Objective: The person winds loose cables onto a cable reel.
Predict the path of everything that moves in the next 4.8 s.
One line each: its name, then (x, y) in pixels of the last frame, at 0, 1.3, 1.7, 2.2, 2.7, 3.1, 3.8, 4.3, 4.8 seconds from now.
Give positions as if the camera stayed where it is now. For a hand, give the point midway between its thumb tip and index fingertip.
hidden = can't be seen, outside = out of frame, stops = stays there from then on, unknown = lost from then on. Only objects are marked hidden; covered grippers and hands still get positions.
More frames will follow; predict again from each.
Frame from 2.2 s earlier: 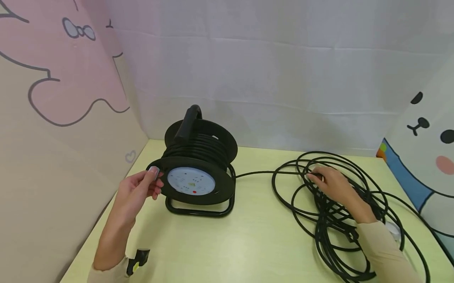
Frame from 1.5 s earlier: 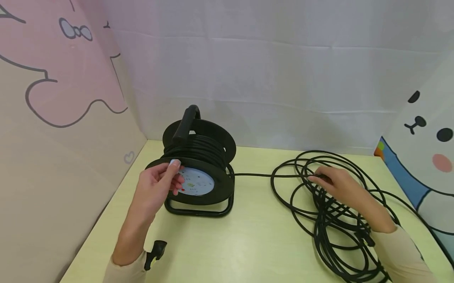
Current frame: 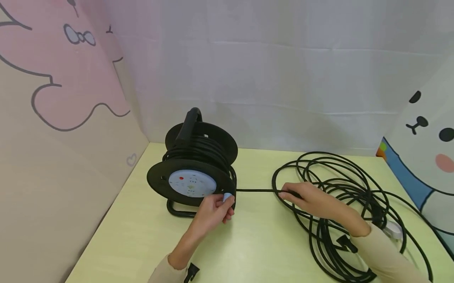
left hand: (233, 204) (208, 212) (202, 211) (179, 204) (157, 185) (163, 173) (196, 172) (221, 181) (235, 195)
right hand: (281, 199) (285, 201) (303, 203) (326, 209) (332, 215) (307, 214) (281, 212) (276, 211) (272, 207)

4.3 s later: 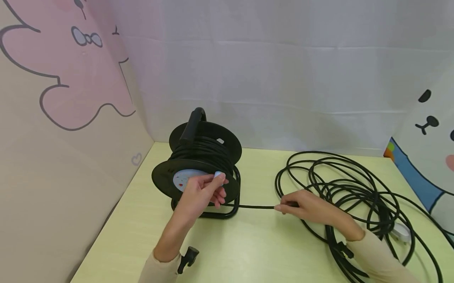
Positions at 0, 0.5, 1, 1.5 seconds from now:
left hand: (225, 181) (238, 195) (234, 204) (229, 207)
right hand: (280, 212) (275, 208) (281, 198) (300, 187)

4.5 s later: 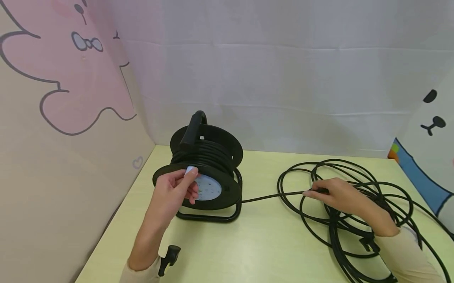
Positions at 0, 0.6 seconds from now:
left hand: (198, 177) (220, 181)
right hand: (309, 198) (294, 200)

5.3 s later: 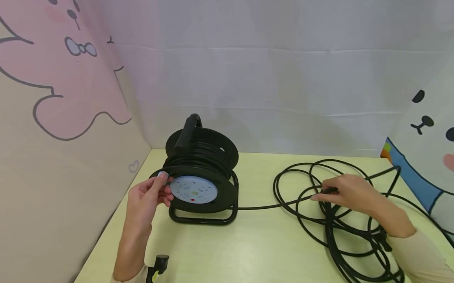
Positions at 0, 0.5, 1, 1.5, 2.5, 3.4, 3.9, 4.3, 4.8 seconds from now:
left hand: (168, 177) (176, 176) (197, 182) (225, 193) (221, 218) (199, 217) (177, 211) (162, 199) (161, 181)
right hand: (321, 200) (356, 203) (334, 202) (313, 205) (296, 208) (358, 201) (346, 204) (332, 206) (323, 205)

